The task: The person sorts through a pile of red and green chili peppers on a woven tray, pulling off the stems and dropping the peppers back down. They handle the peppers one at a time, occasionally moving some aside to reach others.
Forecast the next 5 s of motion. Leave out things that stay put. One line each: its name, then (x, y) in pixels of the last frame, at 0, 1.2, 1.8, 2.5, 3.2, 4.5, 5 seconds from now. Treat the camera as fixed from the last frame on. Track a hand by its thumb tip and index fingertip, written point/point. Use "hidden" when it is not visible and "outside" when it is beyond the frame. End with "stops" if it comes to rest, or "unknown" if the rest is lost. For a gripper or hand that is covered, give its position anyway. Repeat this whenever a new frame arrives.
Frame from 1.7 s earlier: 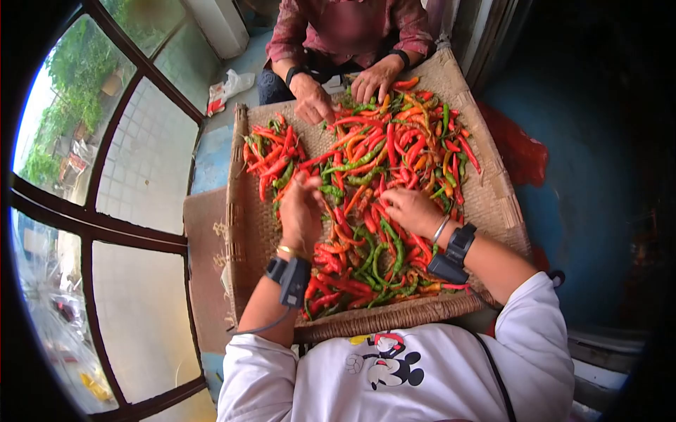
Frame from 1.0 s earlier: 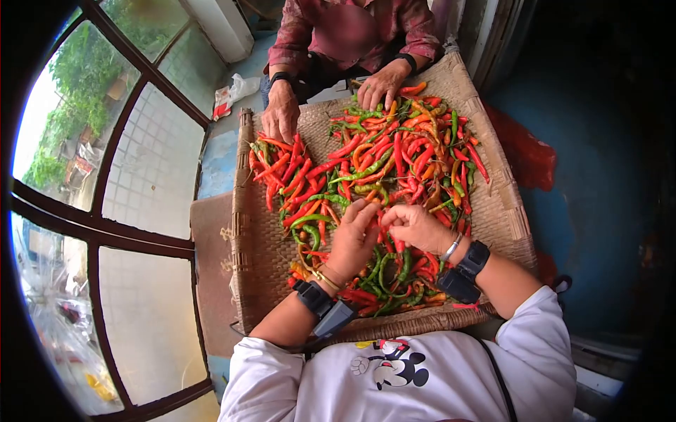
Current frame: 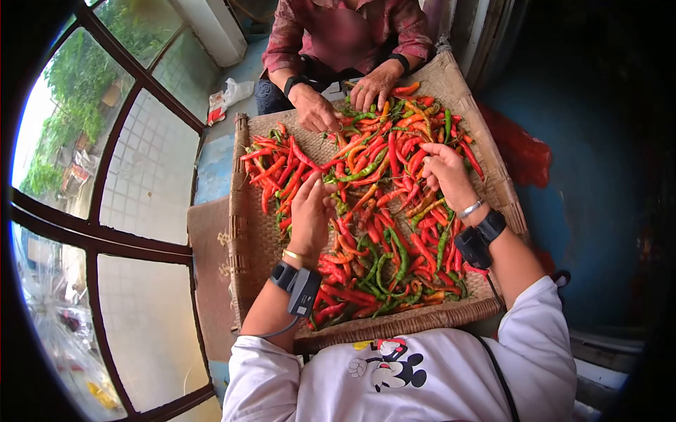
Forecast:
left hand: (314, 180)/(316, 173) (379, 237)/(380, 233) (386, 248)/(387, 242) (386, 249)/(387, 243) (387, 251)/(387, 244) (301, 187)/(307, 183) (384, 243)/(386, 239)
right hand: (428, 159)/(422, 151) (423, 190)/(422, 180) (419, 173)/(408, 155) (420, 186)/(419, 186) (421, 187)/(417, 184) (417, 186)/(414, 182) (415, 217)/(413, 214)

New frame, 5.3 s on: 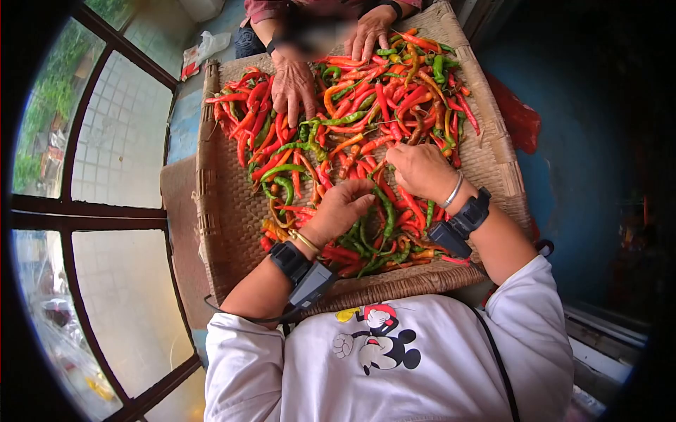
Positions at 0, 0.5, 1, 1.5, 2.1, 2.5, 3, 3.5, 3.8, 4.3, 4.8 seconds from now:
yellow-green chili pepper: hidden hidden (364, 182) (362, 193) (274, 91) (274, 91) hidden hidden hidden hidden hidden
red chili pepper with green end: hidden hidden hidden hidden hidden hidden (375, 177) (288, 118) hidden hidden hidden
left hand: (374, 195)/(374, 188) (375, 189)/(376, 186) (352, 169)/(356, 167) (357, 174)/(361, 184) (299, 143)/(314, 142) (362, 180)/(366, 176) (381, 198)/(381, 196) (279, 135)/(284, 129) (346, 164)/(351, 162) (370, 185)/(374, 184) (367, 184)/(366, 193)
right hand: (400, 168)/(398, 163) (375, 190)/(375, 184) (375, 196)/(383, 184) (370, 207)/(380, 198) (393, 158)/(393, 153) (391, 163)/(393, 156) (371, 167)/(379, 175) (370, 201)/(377, 189) (377, 199)/(370, 185) (375, 183)/(362, 165) (370, 178)/(361, 163)

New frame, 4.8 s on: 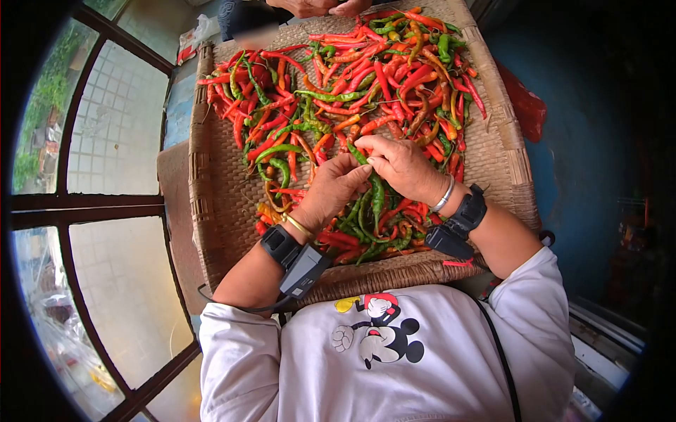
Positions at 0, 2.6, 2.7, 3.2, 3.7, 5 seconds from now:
right hand: (371, 160)/(361, 144) (359, 185)/(370, 179) (359, 185)/(371, 180) (359, 184)/(368, 176) (357, 173)/(353, 148) (386, 144)/(390, 145)

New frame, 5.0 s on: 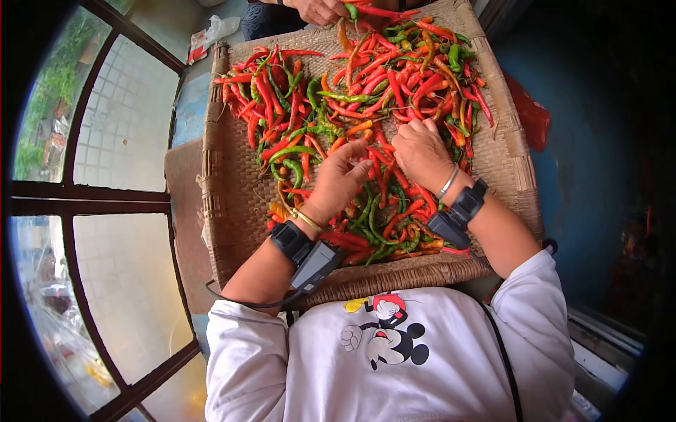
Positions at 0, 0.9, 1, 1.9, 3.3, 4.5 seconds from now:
red-orange chili pepper: hidden (348, 127) (290, 87) hidden hidden hidden
long red chili pepper: hidden hidden hidden hidden (413, 119) (310, 92)
left hand: (370, 162)/(368, 145) (325, 122)/(335, 122) (288, 106)/(299, 102) (364, 175)/(366, 162) (412, 168)/(410, 146) (385, 195)/(381, 191)
right hand: (398, 149)/(402, 150) (394, 138)/(396, 154) (405, 130)/(406, 135) (399, 144)/(399, 145) (429, 119)/(435, 118) (449, 113)/(453, 90)

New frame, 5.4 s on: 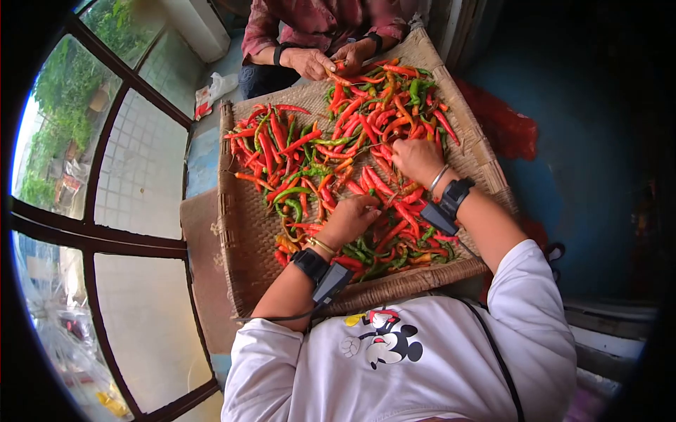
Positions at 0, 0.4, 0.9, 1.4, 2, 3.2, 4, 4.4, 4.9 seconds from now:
thick bright green chili pepper: (415, 92) (413, 88) (382, 118) (357, 160) (381, 188) (295, 143) stops
curved orange chili pepper: hidden hidden hidden hidden hidden hidden (395, 193) (275, 199) (275, 199)
left hand: (378, 213)/(375, 204) (383, 217)/(384, 209) (381, 209)/(382, 202) (356, 179)/(363, 187) (379, 193)/(385, 200) (293, 152)/(310, 149) (389, 206)/(385, 198) (306, 155)/(317, 154) (382, 204)/(383, 196)
right hand: (394, 155)/(402, 152) (411, 92)/(420, 91) (398, 138)/(403, 133) (374, 199)/(370, 194) (384, 174)/(389, 173) (409, 161)/(412, 158) (389, 178)/(392, 183) (408, 196)/(410, 187) (399, 197)/(401, 193)

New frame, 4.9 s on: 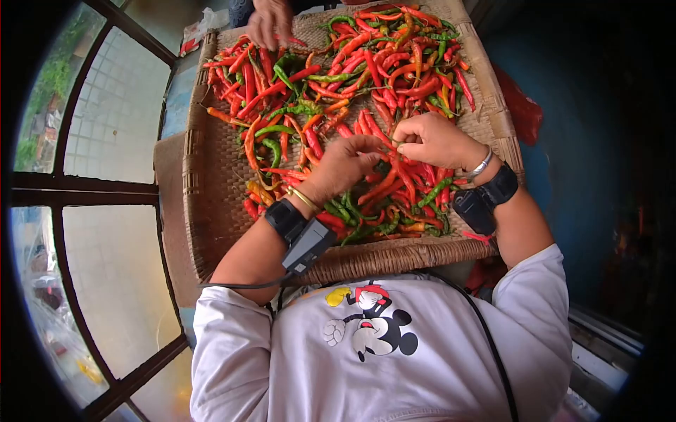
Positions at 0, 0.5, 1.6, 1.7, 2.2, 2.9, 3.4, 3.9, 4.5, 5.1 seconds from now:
small orange chili pepper: hidden hidden hidden hidden hidden hidden (389, 121) (376, 106) (387, 113) hidden
left hand: (380, 157)/(382, 149) (400, 173)/(401, 175) (429, 87)/(436, 68) (438, 79)/(447, 57) (420, 86)/(424, 61) (398, 144)/(404, 126) (384, 129)/(385, 123) (367, 118)/(370, 101) (382, 132)/(382, 107) (386, 136)/(393, 140)
right hand: (403, 152)/(406, 149) (408, 102)/(401, 118) (442, 102)/(440, 100) (440, 99)/(439, 100) (442, 103)/(441, 101) (409, 133)/(412, 132) (401, 131)/(405, 131) (404, 113)/(404, 122) (380, 155)/(375, 155) (403, 112)/(398, 120)

